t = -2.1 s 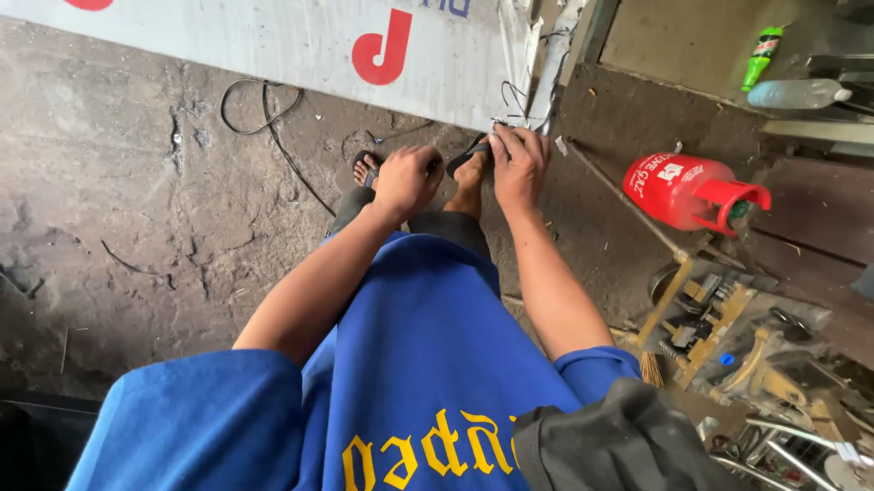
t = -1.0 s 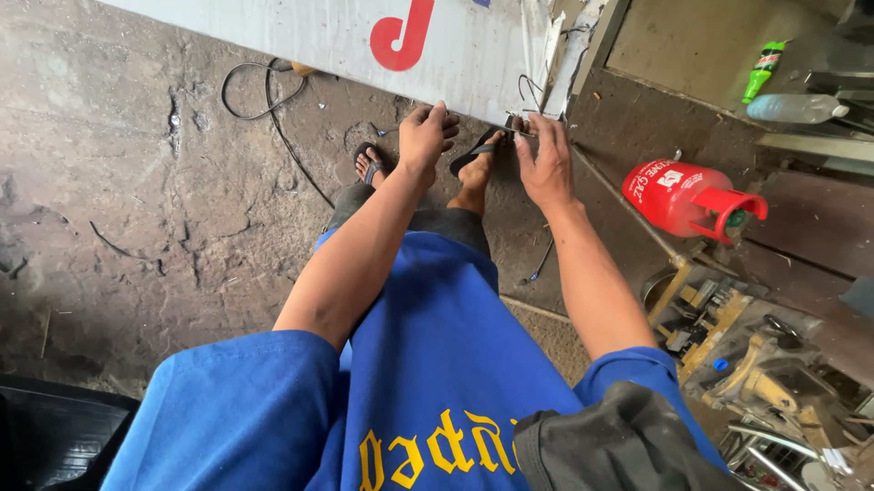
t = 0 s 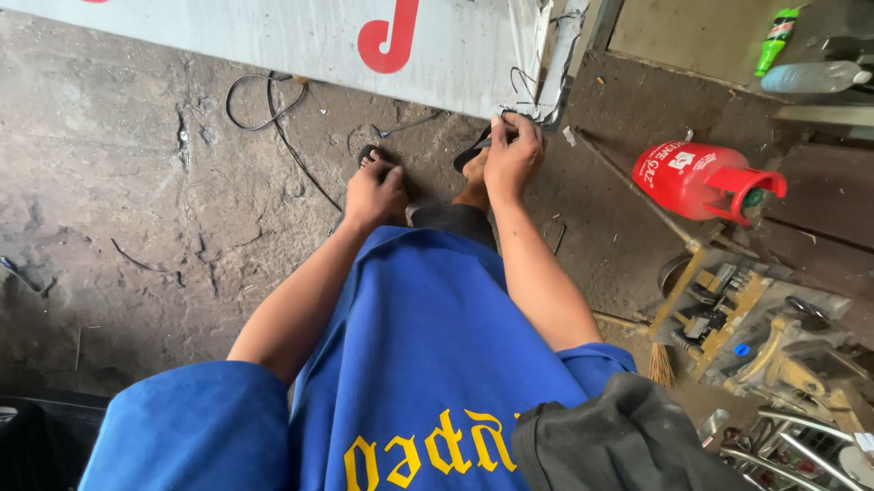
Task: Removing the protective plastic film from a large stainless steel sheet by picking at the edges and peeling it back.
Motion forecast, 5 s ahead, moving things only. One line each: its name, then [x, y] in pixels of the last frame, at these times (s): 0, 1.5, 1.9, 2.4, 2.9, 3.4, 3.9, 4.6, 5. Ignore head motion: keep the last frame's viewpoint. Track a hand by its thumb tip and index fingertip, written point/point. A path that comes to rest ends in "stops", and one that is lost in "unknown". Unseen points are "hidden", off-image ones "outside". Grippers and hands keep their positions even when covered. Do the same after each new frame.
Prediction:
white printed protective plastic film: [300, 30] outside outside outside outside outside outside outside outside
left hand: [399, 169]/[399, 170] outside outside outside outside outside outside outside outside
right hand: [497, 120]/[507, 119] outside outside outside outside outside outside outside outside

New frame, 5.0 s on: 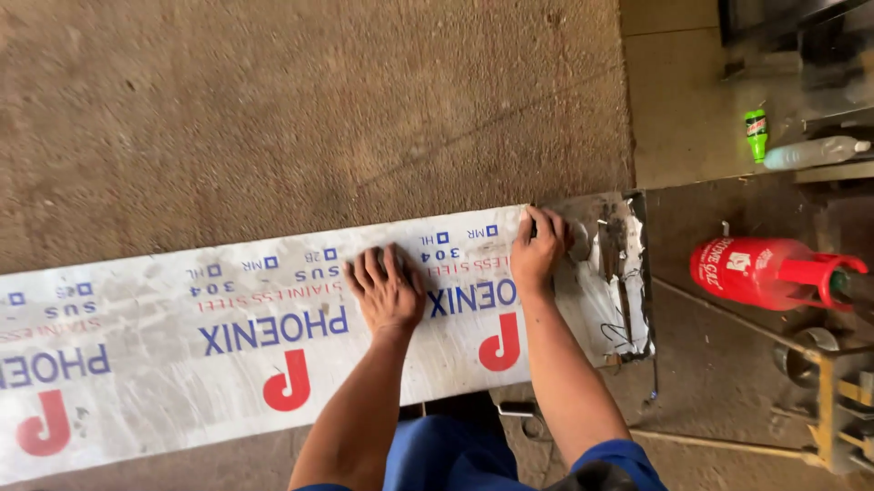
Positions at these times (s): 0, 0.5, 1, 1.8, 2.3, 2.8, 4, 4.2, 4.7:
right hand: [527, 215]/[528, 207] [525, 216]/[525, 211] [535, 221]/[535, 214] [537, 222]/[536, 221] [542, 214]/[542, 211] [534, 220]/[538, 222] [532, 220]/[533, 214] [530, 216]/[530, 216] [540, 221]/[539, 221]

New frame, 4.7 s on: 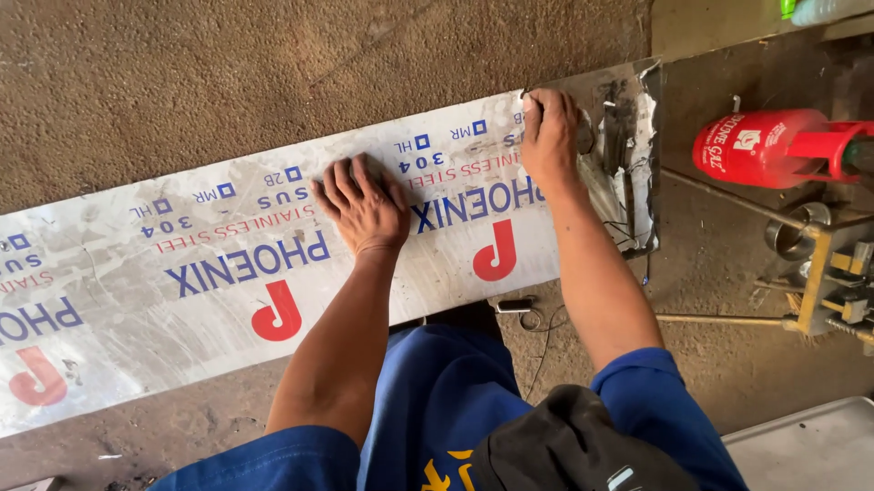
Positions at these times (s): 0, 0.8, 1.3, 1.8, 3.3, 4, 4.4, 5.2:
white printed protective plastic film: [335, 235] [336, 236] [333, 231] [331, 234] [386, 231] [351, 238] [342, 236] [350, 233]
left hand: [393, 185]/[360, 157] [391, 184]/[358, 156] [390, 184]/[360, 157] [390, 182]/[360, 158] [517, 115]/[517, 115] [411, 190]/[397, 180] [406, 196]/[388, 180] [478, 95]/[478, 87]
right hand: [533, 101]/[532, 101] [525, 99]/[521, 102] [510, 102]/[515, 97] [516, 97]/[518, 101] [559, 105]/[587, 80] [512, 106]/[515, 95] [508, 101]/[512, 96] [497, 122]/[506, 105]

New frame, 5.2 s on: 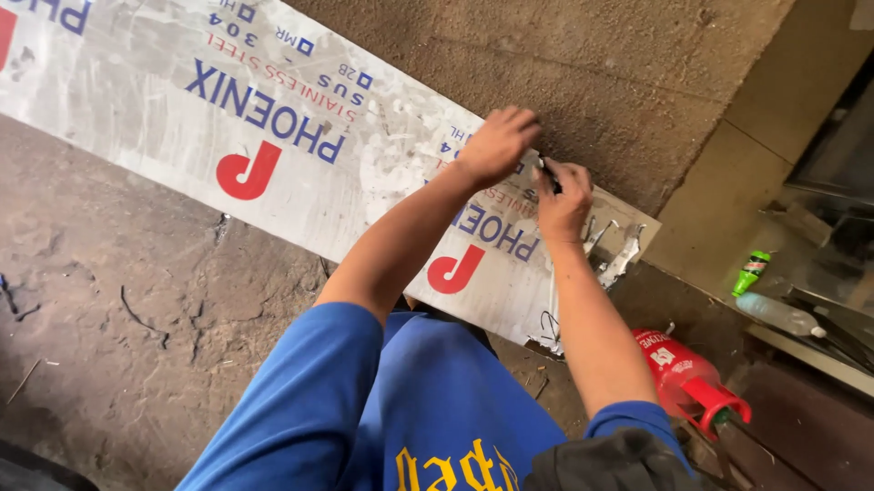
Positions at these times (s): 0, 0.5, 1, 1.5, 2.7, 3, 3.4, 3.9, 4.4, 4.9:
white printed protective plastic film: [362, 157] [365, 160] [371, 158] [373, 163] [369, 162] [373, 164] [379, 170] stops
left hand: [534, 141]/[537, 137] [467, 149]/[473, 141] [359, 140]/[348, 112] [357, 138]/[345, 112] [359, 142]/[347, 111] stops
right hand: [532, 169]/[546, 164] [542, 167]/[545, 169] [531, 165]/[534, 154] [531, 161]/[534, 151] [531, 161]/[536, 154] [533, 160]/[535, 152] [544, 164]/[551, 152] [553, 166]/[542, 168] [525, 160]/[532, 157] [537, 163]/[535, 164]

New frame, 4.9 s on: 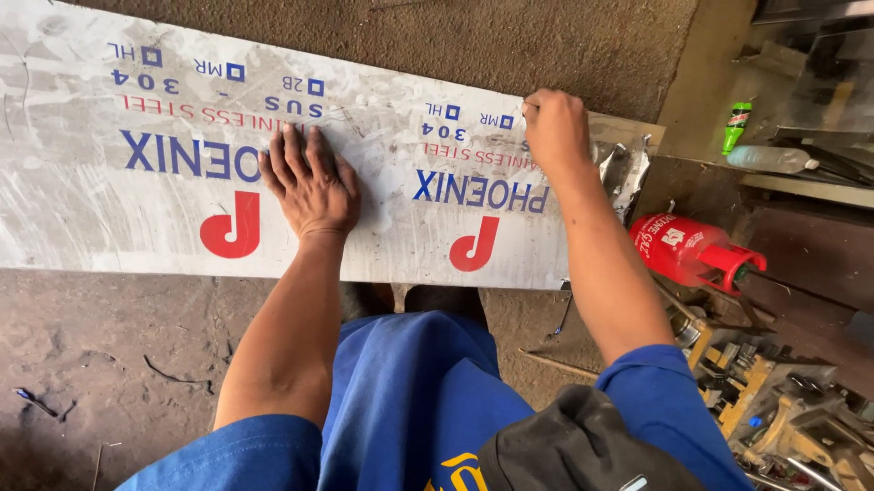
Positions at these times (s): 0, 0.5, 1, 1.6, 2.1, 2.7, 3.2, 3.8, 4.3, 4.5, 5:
right hand: [526, 110]/[523, 112] [521, 114]/[525, 120] [537, 110]/[535, 107] [529, 132]/[524, 124] [518, 115]/[522, 99] [523, 115]/[529, 96] [526, 118]/[524, 97] [526, 118]/[526, 98] [535, 110]/[533, 97] [539, 109]/[531, 114] [540, 110]/[533, 115]

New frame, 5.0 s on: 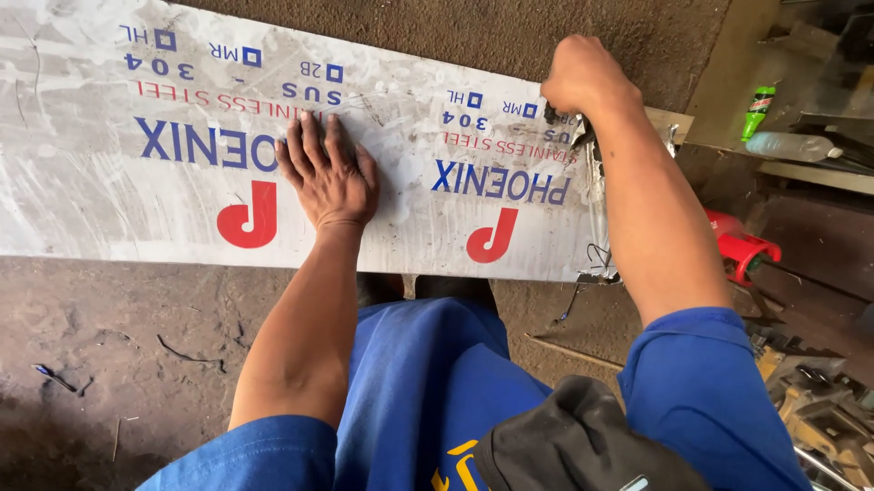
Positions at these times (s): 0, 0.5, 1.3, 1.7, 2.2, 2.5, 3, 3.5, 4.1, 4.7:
white printed protective plastic film: [382, 164] [383, 164] [384, 163] [381, 163] [381, 160] [379, 162] [388, 165] [401, 167] stops
left hand: [360, 150]/[330, 117] [361, 150]/[330, 116] [361, 150]/[331, 116] [362, 150]/[332, 116] [360, 147]/[332, 117] [357, 148]/[328, 117] [360, 148]/[331, 117] [361, 146]/[329, 113] [485, 115]/[491, 114] [555, 103]/[554, 92]
right hand: [567, 98]/[560, 104] [551, 91]/[553, 109] [567, 102]/[564, 111] [542, 101]/[558, 114] [554, 101]/[554, 91] [540, 107]/[546, 89] [545, 98]/[547, 87] [550, 105]/[554, 85] [614, 134]/[630, 103] [615, 125]/[631, 103]

